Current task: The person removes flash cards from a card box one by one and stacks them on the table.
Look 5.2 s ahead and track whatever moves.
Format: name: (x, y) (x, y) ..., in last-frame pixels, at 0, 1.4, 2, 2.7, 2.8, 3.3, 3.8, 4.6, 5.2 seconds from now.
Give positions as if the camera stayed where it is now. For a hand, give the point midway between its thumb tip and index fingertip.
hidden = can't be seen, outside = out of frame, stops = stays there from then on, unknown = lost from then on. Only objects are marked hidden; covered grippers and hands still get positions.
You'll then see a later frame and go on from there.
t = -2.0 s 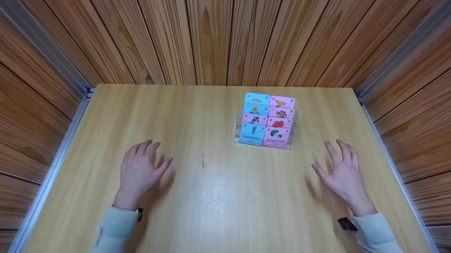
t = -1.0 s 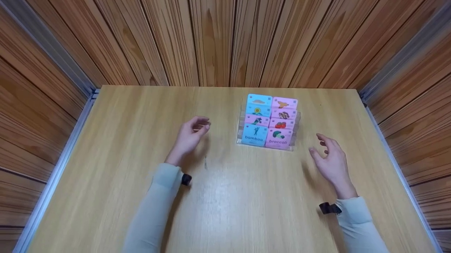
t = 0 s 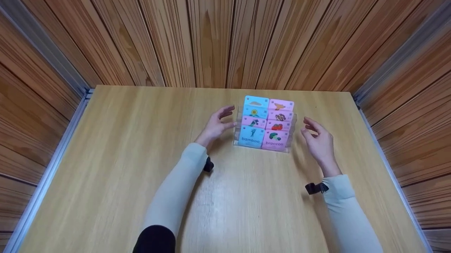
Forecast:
pink carrot flash card: (281, 106) (281, 106) (281, 106) (281, 106) (281, 106) (282, 107) (284, 107) (288, 104) (305, 105)
right hand: (308, 123) (303, 101) (296, 101) (294, 103) (294, 104) (294, 104) (297, 103) (304, 97) (321, 98)

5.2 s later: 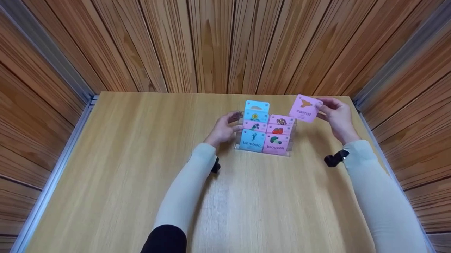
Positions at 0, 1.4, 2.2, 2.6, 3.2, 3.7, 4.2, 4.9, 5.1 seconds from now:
pink carrot flash card: (305, 109) (314, 145) (310, 162) stops
right hand: (320, 102) (328, 138) (323, 154) (321, 156) (321, 157) (322, 159) (323, 156) (322, 146) (319, 142)

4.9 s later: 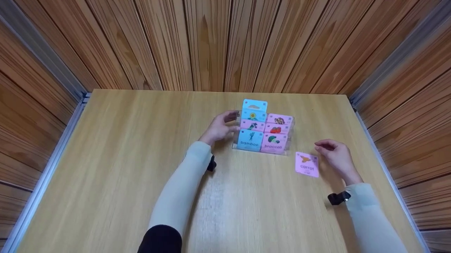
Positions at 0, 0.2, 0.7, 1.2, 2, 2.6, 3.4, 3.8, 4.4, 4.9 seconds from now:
pink mushroom flash card: (279, 120) (279, 120) (279, 120) (279, 120) (279, 120) (278, 121) (279, 121) (281, 120) (284, 117) (292, 118)
right hand: (319, 145) (316, 141) (310, 132) (304, 120) (295, 117) (291, 119) (292, 119) (294, 117) (299, 112) (307, 112)

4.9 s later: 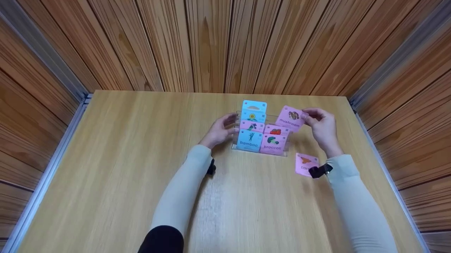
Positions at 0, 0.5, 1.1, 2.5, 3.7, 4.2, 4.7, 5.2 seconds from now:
pink mushroom flash card: (291, 119) (303, 126) (308, 139) (309, 163) (306, 165) stops
right hand: (306, 113) (318, 120) (323, 133) (321, 154) (317, 158) (317, 157) (318, 155) (318, 149)

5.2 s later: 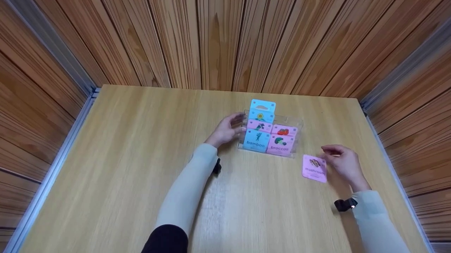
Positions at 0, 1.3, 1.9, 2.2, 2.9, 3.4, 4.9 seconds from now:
pink tomato flash card: (284, 131) (284, 131) (284, 131) (284, 131) (284, 134) (283, 134) (295, 128)
right hand: (326, 152) (307, 136) (303, 132) (302, 132) (295, 133) (294, 133) (312, 124)

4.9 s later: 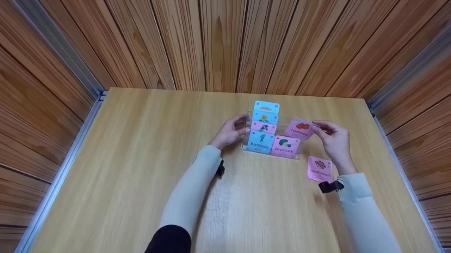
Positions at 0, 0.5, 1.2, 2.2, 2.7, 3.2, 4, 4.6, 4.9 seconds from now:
pink tomato flash card: (300, 129) (308, 134) (319, 145) (323, 165) (322, 168) stops
right hand: (316, 125) (324, 129) (334, 140) (337, 155) (334, 159) (331, 161) (334, 158) (332, 154) (327, 150)

